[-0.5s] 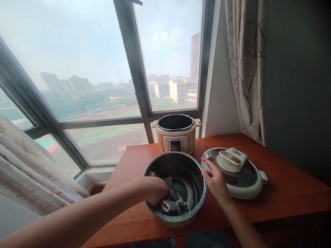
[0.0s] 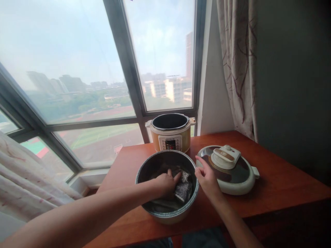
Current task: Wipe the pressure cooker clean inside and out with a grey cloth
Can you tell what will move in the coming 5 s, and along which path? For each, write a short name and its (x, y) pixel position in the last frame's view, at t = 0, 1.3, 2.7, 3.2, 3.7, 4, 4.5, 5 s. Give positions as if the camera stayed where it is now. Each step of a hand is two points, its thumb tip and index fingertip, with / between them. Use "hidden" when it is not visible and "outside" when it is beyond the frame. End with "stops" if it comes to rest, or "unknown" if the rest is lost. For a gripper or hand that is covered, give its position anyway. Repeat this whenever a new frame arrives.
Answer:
grey cloth: (181, 187) hidden hidden (173, 199) (180, 188) (183, 182) (175, 189) (166, 198)
inner cooking pot: (167, 186) (170, 181) (169, 179) (169, 185) stops

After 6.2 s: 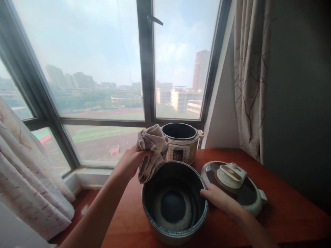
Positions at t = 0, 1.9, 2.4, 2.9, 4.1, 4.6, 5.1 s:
grey cloth: (153, 150) (179, 211) stops
inner cooking pot: (175, 202) hidden (181, 116) (181, 125) (181, 134) (183, 138) (182, 139)
gold and white pressure cooker body: (180, 143) (180, 143) (180, 143) (180, 143) (180, 150) (182, 156) (181, 157)
left hand: (153, 153)/(152, 145) (169, 147)/(168, 140) (169, 109)/(165, 104) (168, 128)/(167, 120) (168, 135)/(167, 130) (167, 138)/(167, 135) (166, 138)/(165, 133)

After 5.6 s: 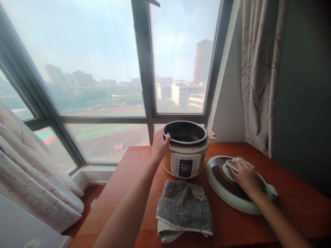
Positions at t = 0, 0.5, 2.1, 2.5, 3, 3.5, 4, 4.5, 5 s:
pressure cooker lid: (239, 184) (249, 175) (184, 130) stops
left hand: (167, 133)/(166, 128) (167, 134)/(167, 128) (162, 130)/(155, 128) (163, 130)/(155, 128) unknown
right hand: (227, 165)/(232, 162) (251, 156)/(253, 154) (175, 118)/(181, 116) (176, 118)/(182, 116) (177, 119)/(182, 117) (176, 118)/(182, 116) (177, 120)/(181, 117) (193, 117)/(194, 116) (213, 141)/(209, 143)

